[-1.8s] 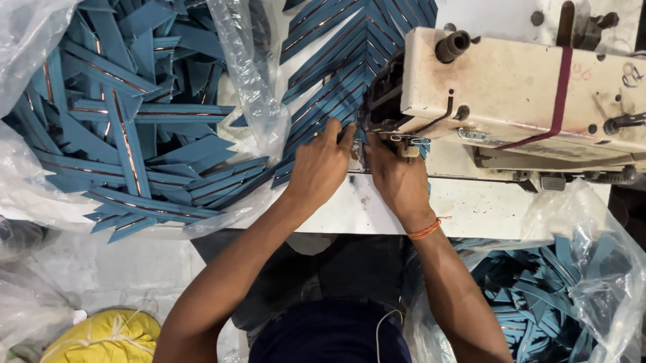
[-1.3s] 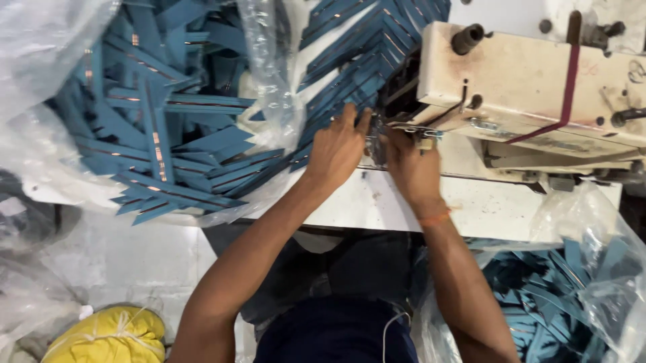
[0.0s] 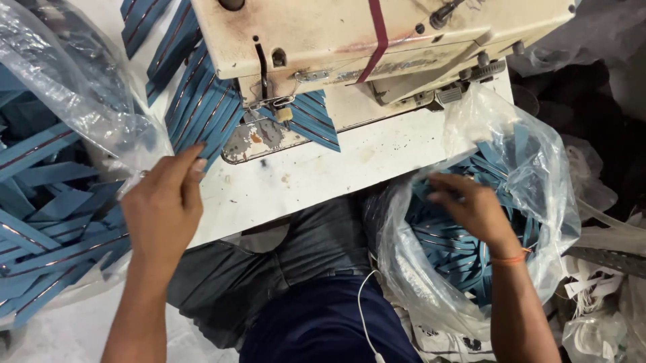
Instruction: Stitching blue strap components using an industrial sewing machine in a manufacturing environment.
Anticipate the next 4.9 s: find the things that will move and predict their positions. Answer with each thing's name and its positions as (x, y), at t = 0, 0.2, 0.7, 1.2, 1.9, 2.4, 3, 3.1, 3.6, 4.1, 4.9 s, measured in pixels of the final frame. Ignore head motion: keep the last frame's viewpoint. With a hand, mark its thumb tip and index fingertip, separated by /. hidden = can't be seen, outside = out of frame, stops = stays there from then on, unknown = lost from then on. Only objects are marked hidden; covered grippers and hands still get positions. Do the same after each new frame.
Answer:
chain of stitched blue straps: (207, 86) (207, 86) (207, 86) (197, 62) (203, 61) (201, 58) (203, 78) (203, 78) (203, 78) (203, 78) (197, 63)
blue strap: (121, 242) (132, 216) (184, 197) (200, 187) (199, 184) (196, 175) (222, 157) (222, 157) hidden hidden hidden
blue strap: hidden hidden (297, 140) (290, 129) (293, 126) (303, 131) (316, 136) (316, 136) hidden hidden hidden
blue strap: hidden hidden hidden hidden hidden hidden (73, 159) (52, 153) (198, 192) (204, 197) (205, 191)
blue strap: hidden hidden hidden hidden hidden hidden hidden hidden (326, 145) (291, 133) (280, 130)
left hand: (194, 164)/(196, 147) (210, 166)/(206, 148) (241, 147)/(244, 129) (242, 152)/(238, 124) (238, 143)/(234, 112) (232, 136)/(228, 103) (65, 182)/(58, 175) (65, 180)/(60, 173) (240, 153)/(242, 130) (240, 158)/(242, 129) (240, 156)/(241, 124)
right hand: (436, 197)/(439, 180) (420, 213)/(435, 197) (299, 156)/(291, 139) (272, 147)/(269, 128) (274, 137)/(265, 120) (271, 127)/(268, 118) (415, 201)/(418, 194) (418, 205)/(421, 194) (339, 164)/(335, 144) (285, 142)/(277, 120) (268, 144)/(262, 125)

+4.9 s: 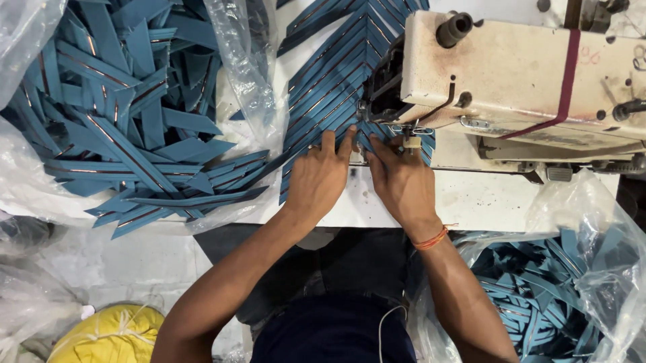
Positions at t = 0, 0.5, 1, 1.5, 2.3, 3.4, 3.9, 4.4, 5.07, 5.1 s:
chain of stitched blue straps: (348, 63) (351, 60) (347, 58) (348, 82) (348, 82) (348, 65) (345, 61) (359, 104) stops
blue strap: (291, 177) (291, 174) (300, 167) (306, 147) hidden hidden hidden hidden hidden hidden
blue strap: (376, 141) (378, 139) (389, 148) (400, 157) (400, 157) hidden hidden hidden hidden hidden
blue strap: hidden hidden hidden hidden (344, 158) (290, 168) (288, 162) (328, 162) stops
blue strap: hidden hidden hidden hidden (487, 231) (382, 141) (400, 152) (418, 164) stops
blue strap: hidden hidden hidden hidden hidden hidden hidden hidden (228, 134) (257, 138)
left hand: (336, 157)/(350, 127) (335, 153)/(347, 122) (342, 141)/(347, 110) (198, 162)/(172, 145) (318, 154)/(332, 144) (344, 143)/(349, 124) (339, 137)/(350, 113) (235, 188)/(251, 156) (234, 158)/(228, 150) (252, 162)/(248, 150)
right hand: (371, 158)/(373, 137) (376, 154)/(369, 134) (376, 142)/(371, 134) (509, 235)/(513, 225) (476, 243)/(484, 221) (372, 151)/(373, 134) (370, 139)/(374, 141) (514, 249)/(517, 241) (514, 289)/(513, 281) (518, 280)/(518, 273)

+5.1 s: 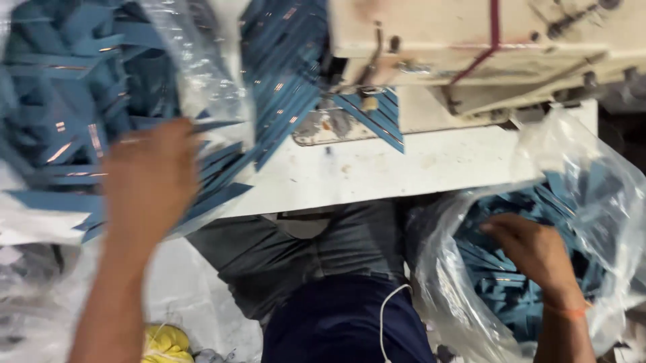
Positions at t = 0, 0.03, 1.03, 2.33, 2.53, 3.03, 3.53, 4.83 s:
chain of stitched blue straps: (293, 71) (293, 71) (280, 37) (283, 45) (283, 45) (283, 45) (283, 45) (284, 28)
blue strap: (187, 126) (215, 127) (261, 158) (277, 130) (277, 130) hidden hidden hidden
blue strap: (489, 212) (489, 212) (354, 123) (369, 127) (369, 127) (369, 127) hidden hidden
blue strap: hidden hidden hidden hidden (172, 141) (262, 136) (262, 167) (270, 152)
blue strap: hidden hidden hidden hidden hidden (471, 156) (348, 125) hidden
left hand: (191, 143)/(183, 135) (208, 144)/(202, 133) (300, 139)/(307, 107) (240, 135)/(244, 110) (179, 164)/(165, 153) (257, 138)/(263, 116) (306, 139)/(305, 109) (306, 114)/(303, 81)
right hand: (492, 231)/(492, 225) (494, 222)/(494, 216) (329, 126)/(329, 107) (406, 128)/(414, 115) (474, 208)/(483, 205) (463, 171)/(469, 154) (337, 131)/(338, 111) (328, 110)/(329, 106)

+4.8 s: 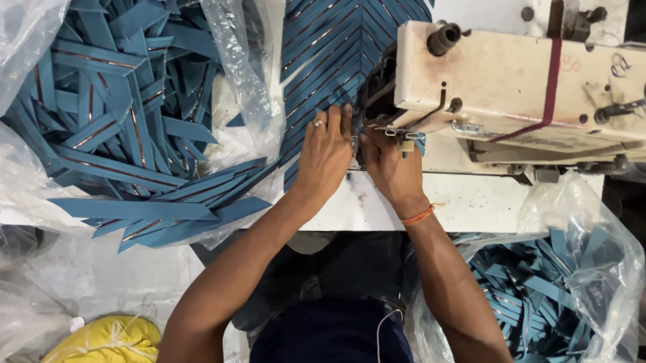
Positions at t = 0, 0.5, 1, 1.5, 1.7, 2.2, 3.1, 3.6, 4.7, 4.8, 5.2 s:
chain of stitched blue straps: (343, 55) (343, 76) (343, 76) (343, 76) (343, 76) (343, 69) (342, 56) (349, 62) (349, 62) (349, 62) (349, 57)
blue strap: (297, 168) (318, 149) (318, 149) hidden hidden hidden hidden hidden hidden hidden hidden
blue strap: hidden (259, 160) (272, 163) (289, 182) (289, 186) (291, 180) (302, 168) (310, 159) hidden hidden hidden
blue strap: hidden hidden (494, 232) (382, 157) (378, 151) (379, 141) (398, 159) (398, 159) hidden hidden hidden
blue strap: hidden hidden hidden hidden hidden hidden hidden (230, 179) (272, 173) (275, 172) (278, 179)
left hand: (340, 136)/(343, 104) (258, 167)/(245, 148) (289, 171)/(292, 155) (344, 161)/(347, 132) (335, 161)/(347, 131) (337, 155)/(344, 124) (318, 151)/(323, 122) (235, 192)/(226, 173) (336, 153)/(346, 130) (339, 150)/(345, 130) (340, 146)/(341, 136)
right hand: (365, 138)/(366, 134) (505, 247)/(511, 243) (492, 236)/(491, 226) (371, 162)/(376, 141) (369, 159)/(374, 137) (364, 153)/(368, 131) (422, 170)/(433, 155) (489, 267)/(491, 261) (374, 159)/(377, 142) (369, 156)/(373, 143) (365, 154)/(366, 140)

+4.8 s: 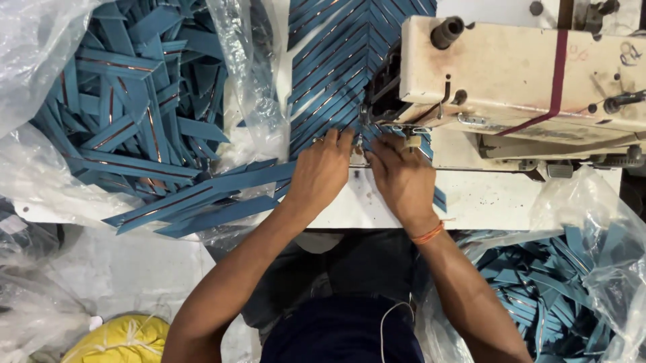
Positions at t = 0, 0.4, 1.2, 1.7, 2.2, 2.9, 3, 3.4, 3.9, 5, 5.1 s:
chain of stitched blue straps: (349, 61) (347, 56) (344, 56) (344, 77) (344, 77) (344, 77) (344, 77) (336, 66) (344, 62) (350, 71) (350, 71)
blue strap: (278, 173) (280, 180) (287, 175) (326, 141) (326, 141) hidden hidden hidden hidden hidden hidden
blue strap: hidden hidden hidden hidden (294, 163) (282, 181) (283, 184) (289, 176) (291, 175) (318, 149) (318, 149)
blue strap: hidden hidden hidden hidden hidden (394, 154) (380, 149) (377, 145) (386, 143) (400, 155) (400, 155)
left hand: (341, 151)/(347, 130) (342, 146)/(343, 137) (346, 128)/(346, 116) (299, 162)/(293, 138) (306, 155)/(301, 144) (332, 160)/(343, 131) (333, 160)/(346, 131) (337, 158)/(347, 126) (338, 154)/(346, 125) (236, 191)/(222, 173) (230, 188)/(219, 176)
right hand: (371, 156)/(375, 143) (367, 154)/(368, 140) (368, 135)/(371, 127) (514, 259)/(516, 246) (519, 278)/(519, 273) (395, 171)/(398, 150) (387, 159)/(388, 143) (365, 153)/(369, 131) (368, 148)/(371, 128) (486, 272)/(483, 255) (487, 278)/(483, 258)

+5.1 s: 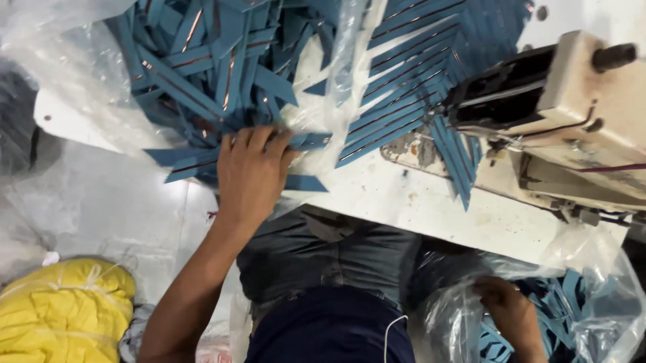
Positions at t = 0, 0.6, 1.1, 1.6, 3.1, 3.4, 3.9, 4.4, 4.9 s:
chain of stitched blue straps: (439, 76) (439, 76) (439, 76) (439, 76) (437, 56) (451, 45) (444, 60) stops
blue strap: (293, 140) (300, 110) (305, 108) (330, 153) (350, 143) (359, 132) (384, 137) hidden hidden
blue strap: hidden hidden (520, 313) (449, 163) (459, 136) (462, 146) (468, 164) (468, 164) hidden
blue strap: hidden hidden hidden hidden hidden hidden (309, 122) (386, 128) (351, 150)
blue strap: hidden hidden hidden hidden hidden hidden hidden (521, 248) (464, 171)
left hand: (294, 152)/(287, 136) (304, 116)/(300, 101) (300, 119)/(302, 99) (401, 139)/(400, 125) (406, 125)/(416, 100) (414, 125)/(425, 100) (306, 136)/(300, 120) (380, 140)/(382, 120) (396, 151)/(416, 128)
right hand: (484, 301)/(483, 282) (507, 313)/(510, 302) (535, 323)/(534, 315) (437, 176)/(450, 152) (439, 141)/(439, 127) (453, 143)/(459, 131) (493, 294)/(502, 287) (511, 252)/(516, 239) (435, 156)/(437, 134)

